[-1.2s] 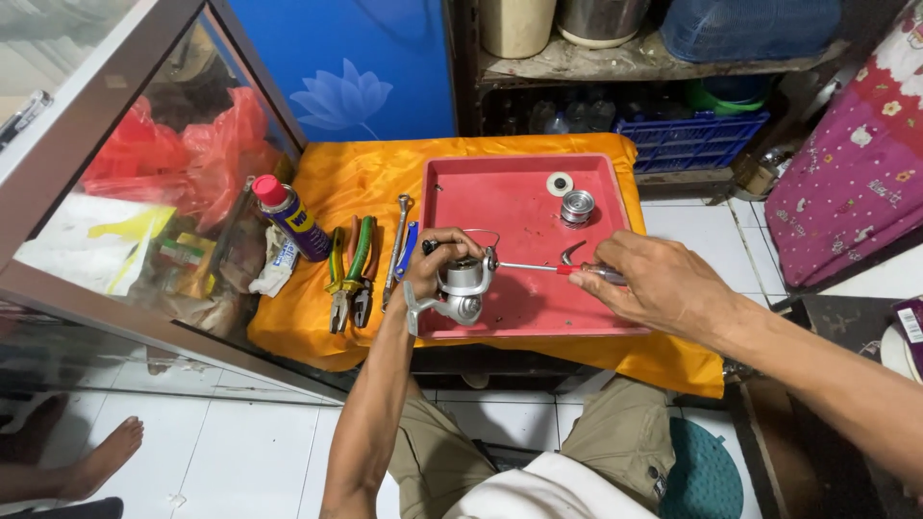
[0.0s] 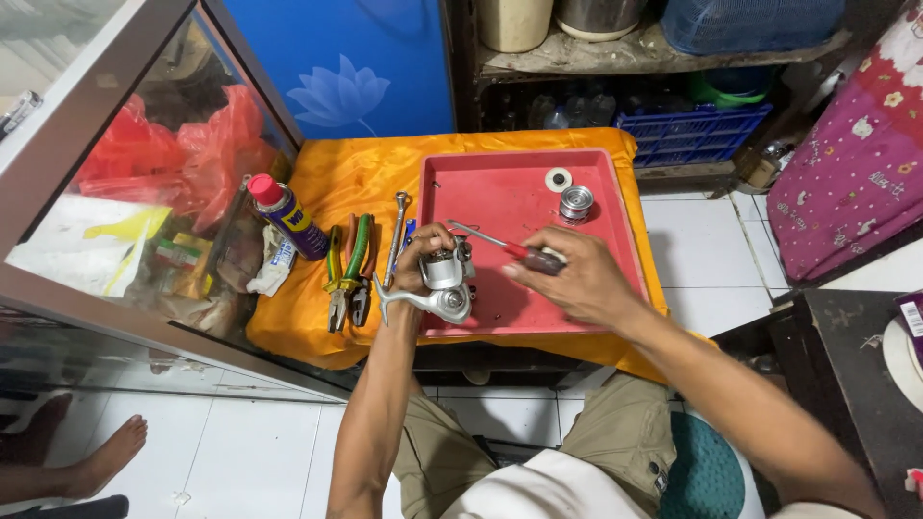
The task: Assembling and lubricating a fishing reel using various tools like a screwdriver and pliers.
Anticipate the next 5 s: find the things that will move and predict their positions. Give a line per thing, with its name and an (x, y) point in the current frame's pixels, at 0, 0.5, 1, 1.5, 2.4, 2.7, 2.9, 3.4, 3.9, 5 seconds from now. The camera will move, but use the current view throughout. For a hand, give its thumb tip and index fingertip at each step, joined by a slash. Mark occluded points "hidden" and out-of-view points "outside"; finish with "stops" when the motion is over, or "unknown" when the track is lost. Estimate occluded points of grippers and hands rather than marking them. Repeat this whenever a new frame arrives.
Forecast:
silver fishing reel body: (446, 284) (448, 284) (437, 282) (423, 282) (459, 281) (458, 283) (462, 283) (464, 283) (473, 282) (492, 237)
red-handled screwdriver: (516, 251) (479, 246) (502, 250) (497, 283) (503, 228) (502, 226) (507, 224) (506, 223) (518, 203) (681, 214)
thin curved bail wire: hidden (467, 223) (452, 223) (435, 223) (463, 215) (469, 215) (474, 213) (477, 214) (487, 195) hidden
left hand: (439, 241)/(453, 245) (440, 240)/(452, 245) (432, 242)/(450, 240) (414, 244)/(430, 244) (458, 243)/(471, 243) (460, 245)/(475, 236) (465, 247)/(479, 225) (471, 248)/(482, 215) (477, 251)/(448, 176) (498, 209)/(508, 189)
right hand: (506, 277)/(516, 262) (473, 265)/(478, 249) (495, 274)/(502, 265) (510, 305)/(509, 300) (488, 265)/(494, 244) (491, 262)/(499, 244) (492, 258)/(500, 239) (491, 249)/(495, 232) (507, 234)/(512, 237) (655, 225)/(657, 235)

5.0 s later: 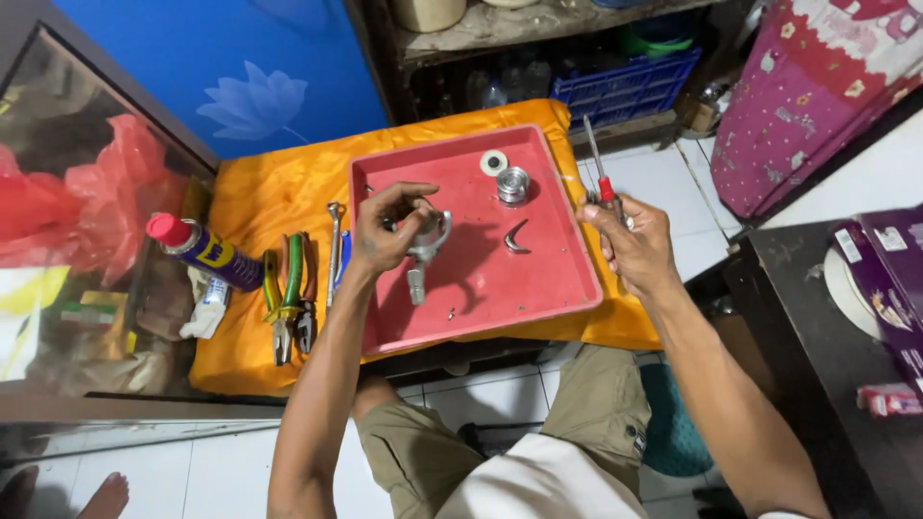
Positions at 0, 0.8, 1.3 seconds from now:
silver fishing reel body: (424, 241) (441, 197) (432, 203)
red-handled screwdriver: (606, 189) (568, 224) (563, 232)
left hand: (425, 210)/(431, 187) (441, 170)/(443, 144) (442, 201)/(435, 159)
right hand: (582, 204)/(587, 213) (543, 237)/(552, 251) (539, 247)/(546, 258)

